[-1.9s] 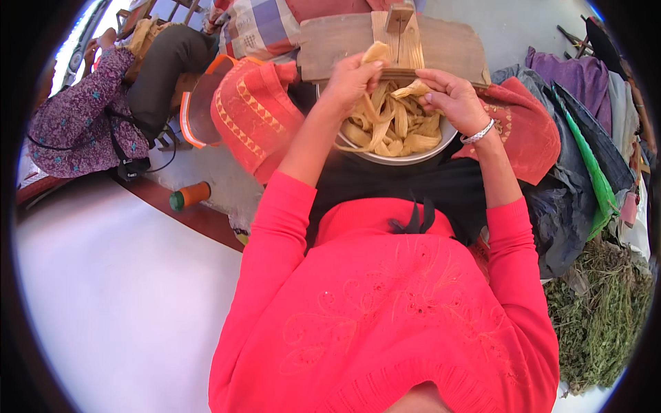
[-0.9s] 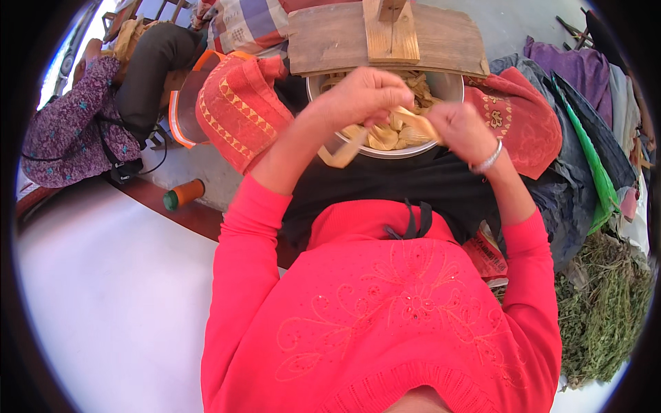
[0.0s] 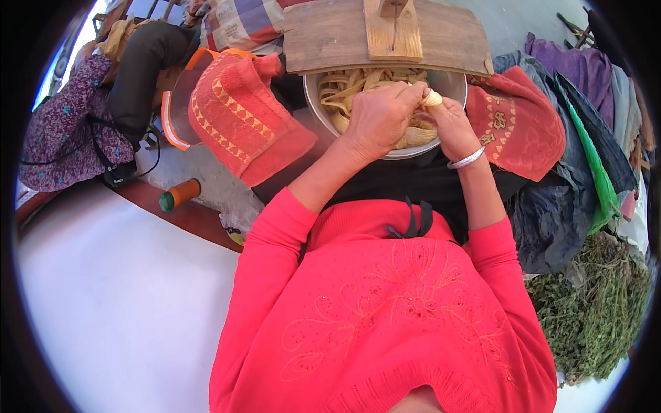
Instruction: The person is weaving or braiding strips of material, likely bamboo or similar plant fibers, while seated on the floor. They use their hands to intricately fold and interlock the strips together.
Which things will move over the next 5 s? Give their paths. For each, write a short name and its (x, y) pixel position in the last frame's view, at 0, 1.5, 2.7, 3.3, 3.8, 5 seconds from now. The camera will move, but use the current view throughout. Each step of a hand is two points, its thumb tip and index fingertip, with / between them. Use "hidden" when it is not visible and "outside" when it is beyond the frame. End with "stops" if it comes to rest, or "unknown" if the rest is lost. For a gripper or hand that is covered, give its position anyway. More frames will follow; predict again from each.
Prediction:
long pale yellow strip: (430, 98) (409, 65) (404, 93) (429, 73) (422, 91) (427, 105)
left hand: (416, 105)/(420, 87) (391, 63)/(391, 64) (385, 58)/(390, 65) (419, 93)/(424, 82) (423, 100)/(417, 87) (405, 67)/(395, 77)
right hand: (422, 93)/(410, 98) (433, 61)/(427, 60) (426, 102)/(421, 108) (425, 70)/(424, 72) (416, 93)/(410, 83) (430, 119)/(410, 114)

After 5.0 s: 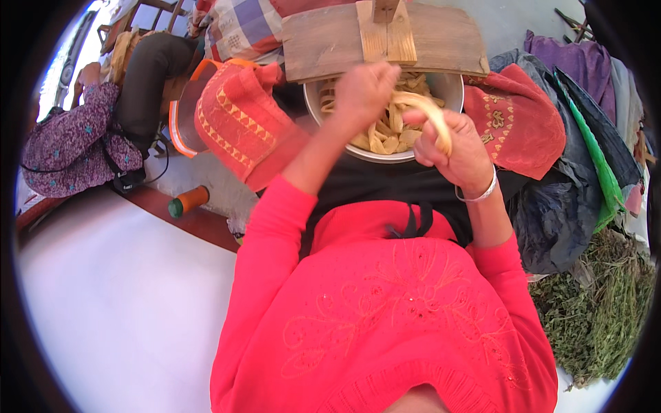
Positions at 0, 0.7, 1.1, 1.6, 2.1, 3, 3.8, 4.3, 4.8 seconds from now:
long pale yellow strip: (426, 107) (431, 95) (430, 108) (431, 92) (415, 85) (374, 46) (417, 76) (417, 92) (414, 81)
left hand: (403, 71)/(395, 81) (416, 103)/(415, 102) (426, 120)/(427, 97) (422, 98)/(424, 108) (408, 90)/(400, 88) (367, 45)/(362, 45) (413, 83)/(424, 91) (406, 101)/(407, 92) (406, 82)/(400, 83)
right hand: (427, 120)/(407, 116) (434, 92)/(431, 90) (429, 106)/(414, 98) (441, 77)/(438, 76) (432, 70)/(425, 69) (423, 52)/(424, 48) (414, 75)/(402, 65) (411, 91)/(410, 97) (409, 90)/(404, 83)

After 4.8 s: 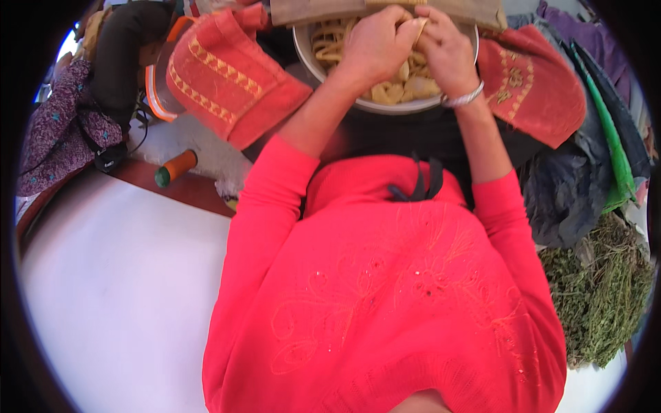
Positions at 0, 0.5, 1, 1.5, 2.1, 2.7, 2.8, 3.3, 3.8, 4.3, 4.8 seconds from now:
long pale yellow strip: (420, 25) (413, 28) (422, 39) (435, 15) outside (400, 8) (404, 20) (432, 84) hidden outside hidden
left hand: (412, 25)/(404, 27) (412, 25)/(408, 36) (406, 40)/(398, 35) (417, 12)/(414, 13) outside (384, 7)/(379, 9) (407, 22)/(406, 26) (441, 76)/(416, 81) unknown
right hand: (415, 34)/(409, 27) (417, 34)/(416, 28) (437, 5)/outside (448, 9)/(440, 11) outside (434, 3)/(439, 3) (415, 10)/(424, 14) (422, 59)/(428, 65) unknown

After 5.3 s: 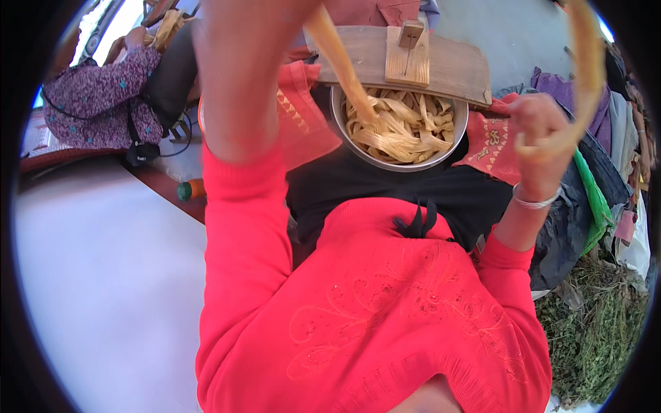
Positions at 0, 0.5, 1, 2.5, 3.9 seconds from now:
long pale yellow strip: (584, 67) (465, 145) (456, 84) (439, 95) (385, 61)
left hand: outside (467, 161)/(472, 134) (442, 85)/(453, 95) (422, 96)/(427, 102) (381, 56)/(378, 56)
right hand: (521, 110)/(511, 112) (481, 114)/(483, 117) (446, 80)/(438, 69) (447, 82)/(447, 81) (435, 72)/(435, 71)

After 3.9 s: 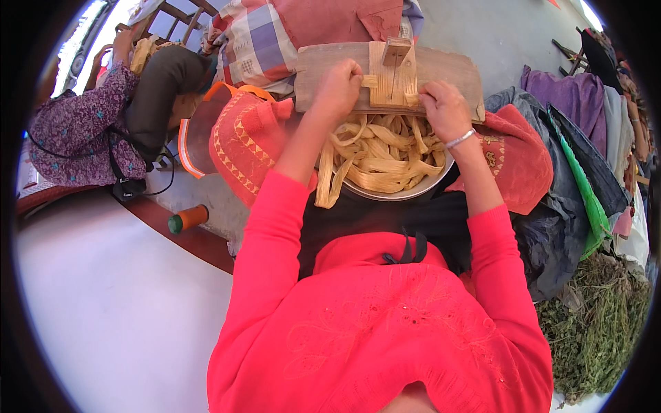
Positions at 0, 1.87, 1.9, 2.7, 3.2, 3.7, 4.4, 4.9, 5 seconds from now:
long pale yellow strip: (371, 82) (427, 135) (426, 155) (414, 109) (379, 81) (390, 134) (401, 154) (430, 120) (426, 127)
left hand: (366, 75)/(363, 75) (419, 148)/(419, 155) (419, 163)/(417, 169) (389, 104)/(392, 108) (367, 73)/(365, 74) (387, 117)/(390, 125) (396, 119)/(397, 127) (428, 141)/(432, 134) (419, 141)/(421, 134)
right hand: (425, 91)/(425, 90) (458, 102)/(453, 98) (473, 96)/(467, 92) (442, 113)/(449, 129) (435, 95)/(440, 99) (397, 112)/(405, 117) (417, 159)/(426, 166) (430, 117)/(425, 106) (429, 123)/(425, 117)

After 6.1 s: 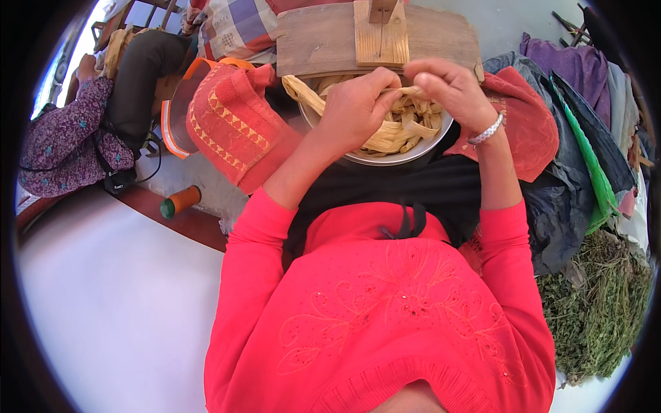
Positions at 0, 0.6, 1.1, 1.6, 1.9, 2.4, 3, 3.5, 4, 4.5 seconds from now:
long pale yellow strip: (407, 92) (404, 69) (382, 45) (402, 80) (414, 121) (423, 88) (418, 94) (420, 137) (409, 87) (384, 37)
left hand: (396, 93)/(391, 86) (391, 65)/(390, 68) (358, 36)/(357, 37) (400, 80)/(398, 88) (399, 73)/(401, 89) (409, 101)/(412, 87) (418, 102)/(413, 85) (408, 141)/(408, 148) (405, 91)/(395, 93) (364, 34)/(366, 40)
right hand: (417, 77)/(409, 72) (419, 61)/(411, 59) (407, 45)/(409, 46) (404, 69)/(413, 76) (411, 117)/(392, 121) (417, 87)/(417, 86) (415, 98)/(411, 93) (467, 59)/(461, 57) (419, 79)/(414, 79) (407, 38)/(407, 38)

